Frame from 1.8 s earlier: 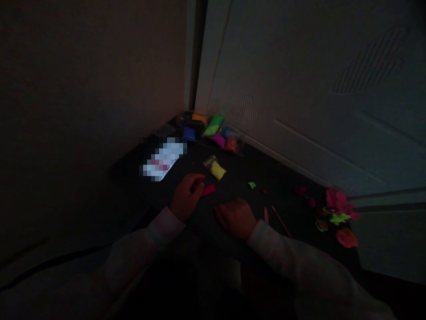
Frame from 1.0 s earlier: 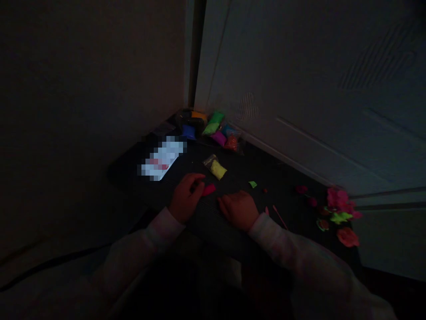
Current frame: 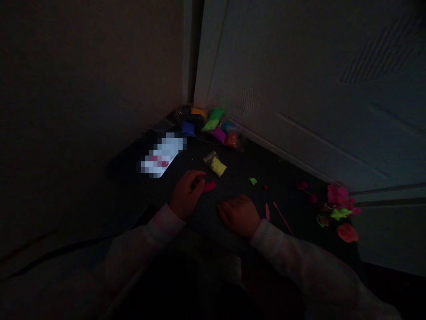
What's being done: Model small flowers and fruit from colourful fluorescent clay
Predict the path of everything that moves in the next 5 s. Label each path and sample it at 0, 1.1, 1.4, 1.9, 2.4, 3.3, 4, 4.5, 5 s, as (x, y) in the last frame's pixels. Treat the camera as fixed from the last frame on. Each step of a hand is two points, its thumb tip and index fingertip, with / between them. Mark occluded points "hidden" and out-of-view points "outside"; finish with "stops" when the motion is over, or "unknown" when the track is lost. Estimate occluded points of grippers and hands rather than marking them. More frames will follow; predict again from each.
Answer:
right hand: (219, 205)/(224, 209) (221, 185)/(226, 189) (221, 197)/(226, 202) (222, 196)/(226, 201) (228, 203)/(233, 209) (244, 186)/(247, 194) (225, 192)/(230, 195) (224, 193)/(228, 196) (226, 187)/(230, 191)

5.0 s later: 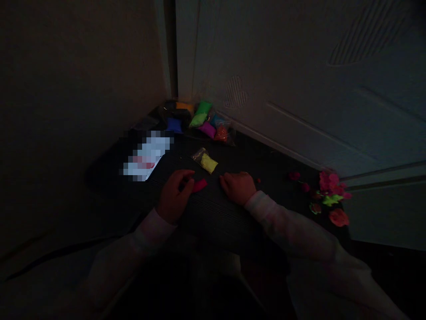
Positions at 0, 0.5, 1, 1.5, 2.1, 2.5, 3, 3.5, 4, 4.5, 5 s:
left hand: (193, 180)/(195, 174) (193, 180)/(195, 174) (193, 180)/(194, 173) (194, 180)/(195, 173) (194, 180)/(195, 172) (194, 181)/(195, 173) (194, 181)/(195, 172) (194, 180)/(195, 173) (193, 181)/(194, 173) (201, 187)/(205, 178) (230, 203)/(229, 197)
right hand: (219, 184)/(223, 188) (214, 194)/(219, 197) (217, 185)/(221, 188) (214, 191)/(219, 195) (214, 189)/(219, 192) (212, 192)/(218, 195) (214, 186)/(219, 189) (215, 188)/(219, 190) (212, 193)/(217, 197) (292, 197)/(297, 218) (263, 216)/(260, 218)

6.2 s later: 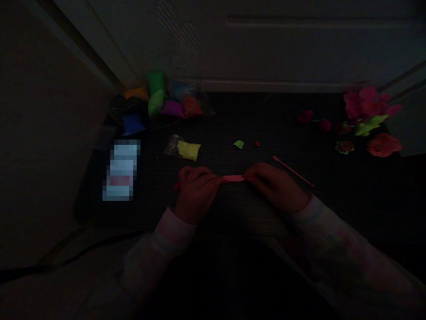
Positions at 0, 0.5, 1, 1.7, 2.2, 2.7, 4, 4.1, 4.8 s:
pink plastic clay knife: (240, 179) (236, 182) (232, 185) (232, 186) (231, 184) (234, 184) (236, 181) (236, 181) (241, 177)
left hand: (220, 183)/(225, 179) (218, 182)/(226, 177) (218, 183)/(224, 177) (219, 184)/(223, 181) (216, 181)/(220, 174) (221, 186)/(229, 179) (220, 189)/(228, 183) (220, 190)/(228, 182) (212, 189)/(218, 183)
right hand: (248, 178)/(243, 179) (247, 189)/(239, 186) (244, 193)/(234, 185) (242, 192)/(233, 186) (244, 189)/(234, 183) (248, 193)/(235, 183) (250, 192)/(237, 180) (250, 192)/(238, 180) (255, 191)/(241, 176)

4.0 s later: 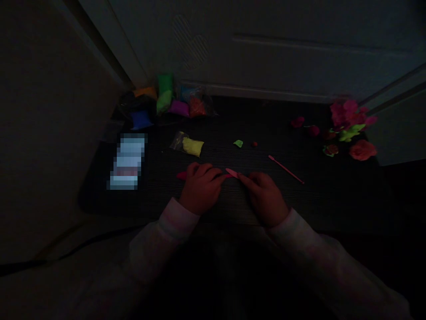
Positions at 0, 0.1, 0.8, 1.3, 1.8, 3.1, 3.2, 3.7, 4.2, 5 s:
pink plastic clay knife: (236, 175) (236, 175) (241, 171) (232, 176) (229, 178) (229, 178) (229, 178) (231, 177) (237, 174) (247, 170)
left hand: (221, 183)/(228, 177) (221, 183)/(228, 177) (214, 182)/(220, 177) (213, 182)/(218, 177) (213, 182)/(218, 176) (215, 186)/(222, 178) stops
right hand: (248, 187)/(237, 176) (248, 187)/(237, 176) (252, 185)/(240, 172) (246, 188)/(234, 176) (243, 188)/(230, 177) (244, 191)/(231, 179) (243, 190)/(231, 179) (244, 190)/(233, 178) (251, 188)/(238, 174) (259, 188)/(247, 172)

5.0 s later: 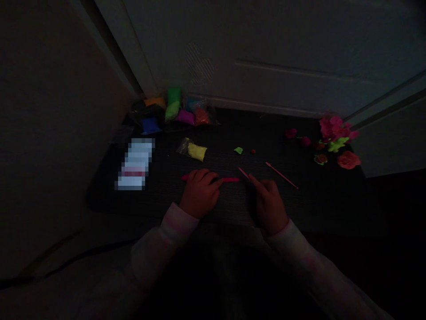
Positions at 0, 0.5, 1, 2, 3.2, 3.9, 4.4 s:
pink plastic clay knife: (246, 174) (227, 181) (226, 182) (238, 174) (238, 195) (233, 184) (236, 181)
right hand: (257, 191)/(247, 176) (239, 194)/(227, 182) (237, 195)/(226, 182) (246, 181)/(240, 176) (249, 205)/(239, 198) (241, 191)/(231, 184) (245, 189)/(234, 183)

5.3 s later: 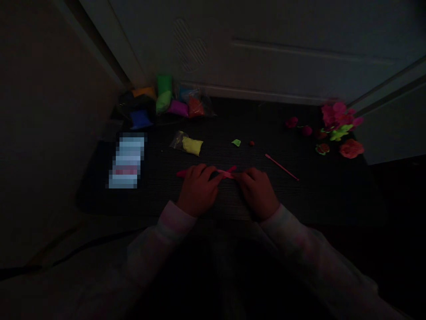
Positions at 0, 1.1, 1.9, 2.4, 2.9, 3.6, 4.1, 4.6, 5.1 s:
thin red-pink clay strip: (230, 170) (227, 174) (228, 174) (228, 173) (229, 172) (232, 184) (227, 185) (225, 184) (224, 184)
pink plastic clay knife: (229, 175) (232, 172) (235, 169) (236, 168) (258, 164) (266, 167) stops
left hand: (216, 185)/(223, 175) (217, 187)/(224, 178) (218, 186)/(227, 177) (217, 187)/(225, 178) (227, 180)/(225, 175) (227, 187)/(227, 182) (223, 188)/(224, 181) (223, 187)/(223, 182) (219, 186)/(221, 183)
right hand: (238, 180)/(231, 177) (242, 178)/(233, 170) (245, 178)/(236, 169) (247, 177)/(239, 168) (266, 170)/(262, 164) (238, 186)/(236, 186) (229, 190)/(227, 180) (228, 187)/(226, 182) (232, 187)/(230, 184)

